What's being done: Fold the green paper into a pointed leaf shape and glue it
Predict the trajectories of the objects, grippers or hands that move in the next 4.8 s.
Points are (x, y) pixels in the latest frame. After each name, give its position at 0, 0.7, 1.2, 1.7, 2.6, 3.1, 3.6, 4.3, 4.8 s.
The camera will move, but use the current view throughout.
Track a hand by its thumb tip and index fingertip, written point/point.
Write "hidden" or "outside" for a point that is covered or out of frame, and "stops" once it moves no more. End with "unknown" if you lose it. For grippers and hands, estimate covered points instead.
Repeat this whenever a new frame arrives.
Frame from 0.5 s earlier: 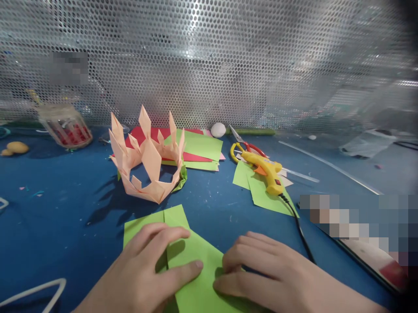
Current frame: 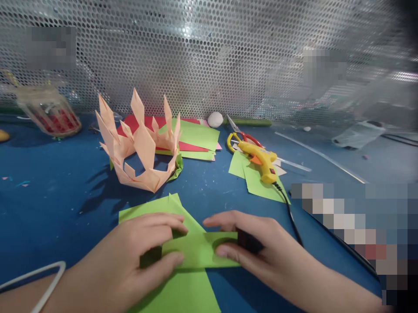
green paper sheet with creases: (196, 247) (200, 248) (203, 247) (199, 246) (193, 249) (197, 247) (190, 251) (181, 258) (184, 258)
left hand: (178, 251)/(178, 258) (170, 252)/(216, 271) (174, 249)/(203, 267) (181, 254)/(199, 271) (162, 259)/(185, 279) (173, 264)/(183, 274) unknown
right hand: (215, 244)/(201, 230) (213, 254)/(211, 261) (213, 269)/(208, 260) (214, 261)/(207, 268) (223, 252)/(191, 273) (255, 248)/(225, 280) (246, 236)/(231, 245) (194, 281)/(172, 279) (207, 284)/(211, 284)

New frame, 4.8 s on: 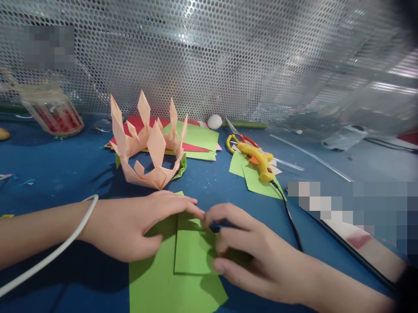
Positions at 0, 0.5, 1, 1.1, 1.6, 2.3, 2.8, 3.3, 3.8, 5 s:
green paper sheet with creases: (195, 248) (209, 253) (195, 278) (195, 278) (196, 282) (194, 276) (190, 265) (185, 260) (184, 258) (183, 256)
green paper strip: hidden hidden hidden hidden hidden hidden (220, 248) (224, 243) (234, 254) (219, 250)
left hand: (161, 239)/(204, 220) (198, 266)/(194, 252) (207, 259)/(199, 266) (206, 255)/(200, 266) (202, 252)/(199, 264) (207, 263)/(201, 258) (197, 229)/(191, 239) (189, 215)/(185, 228) (186, 208)/(183, 221) (199, 261)/(204, 269)
right hand: (217, 270)/(221, 269) (215, 312)/(195, 213) (204, 272)/(197, 232) (201, 275)/(203, 244) (200, 265)/(214, 256) (201, 252)/(206, 244) (206, 243)/(216, 236) (215, 233)/(228, 243) (221, 245)/(236, 254) (209, 262)/(210, 274)

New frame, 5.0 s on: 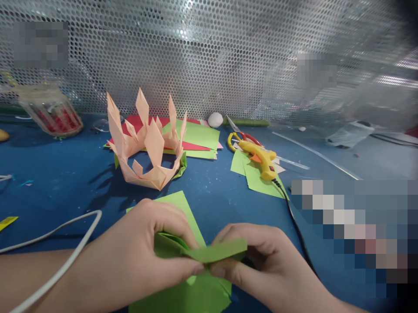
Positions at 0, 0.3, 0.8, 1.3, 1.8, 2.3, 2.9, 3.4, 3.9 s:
green paper sheet with creases: (183, 259) (179, 246) (179, 226) (177, 224) (173, 219) (174, 217) (178, 217) (176, 211) (181, 208)
green paper strip: (221, 253) (229, 253) (205, 212) (221, 245) (213, 262) (216, 230) (247, 222) (248, 193) (251, 176)
left hand: (200, 264)/(205, 273) (195, 249)/(201, 255) (200, 237)/(200, 237) (199, 237)/(196, 242) (197, 232)/(194, 233) (197, 232)/(190, 233) (197, 222)/(190, 224) (189, 209)/(184, 213) (191, 200)/(196, 200)
right hand: (210, 265)/(211, 278) (208, 259)/(206, 257) (203, 253)/(209, 254) (212, 250)/(210, 254) (214, 248)/(210, 249) (210, 243)/(217, 253) (217, 242)/(222, 248) (231, 206)/(232, 223) (256, 188)/(249, 177)

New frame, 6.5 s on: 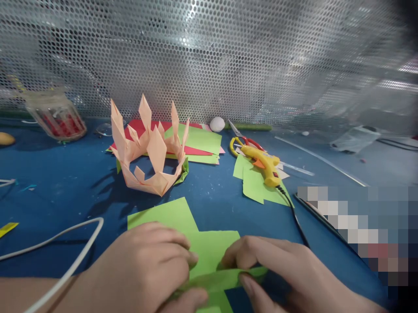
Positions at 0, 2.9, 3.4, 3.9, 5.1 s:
green paper sheet with creases: (212, 261) (204, 247) (207, 254) hidden (210, 235)
right hand: (246, 270)/(241, 289) (224, 246)/(204, 250) (224, 271)/(216, 261) (258, 246)/(265, 276) (238, 247)/(212, 249)

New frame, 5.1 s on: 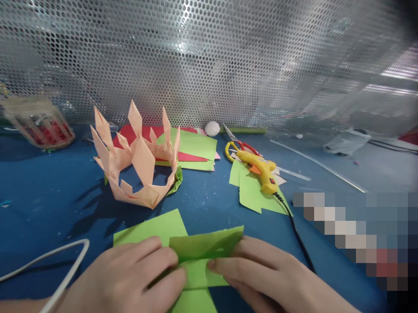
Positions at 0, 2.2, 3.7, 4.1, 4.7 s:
green paper sheet with creases: (204, 256) (208, 256) (205, 271) (207, 279) (208, 277)
left hand: (175, 278)/(182, 280) (169, 291)/(195, 285) unknown
right hand: (235, 270)/(206, 274) (235, 251)/(213, 236) (211, 297)/(205, 309) (221, 280)/(226, 289) (225, 270)/(232, 296)

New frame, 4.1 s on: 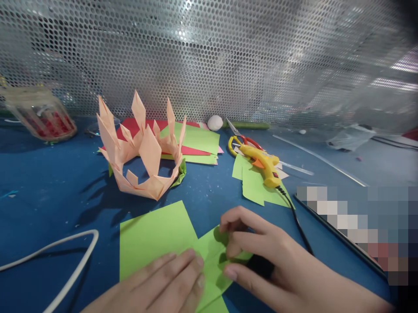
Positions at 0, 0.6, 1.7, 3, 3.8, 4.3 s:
green paper sheet with creases: (212, 265) (212, 263) (212, 262) (216, 261) (219, 261) (220, 268)
left hand: (181, 290)/(203, 280) (184, 292)/(205, 276) (183, 297)/(209, 283) (181, 295)/(208, 288) (165, 302)/(202, 297) (184, 296)/(179, 298)
right hand: (225, 265)/(230, 274) (229, 257)/(236, 280) (227, 254)/(235, 272) (224, 274)/(242, 254) (262, 261)/(253, 259) (279, 250)/(243, 236)

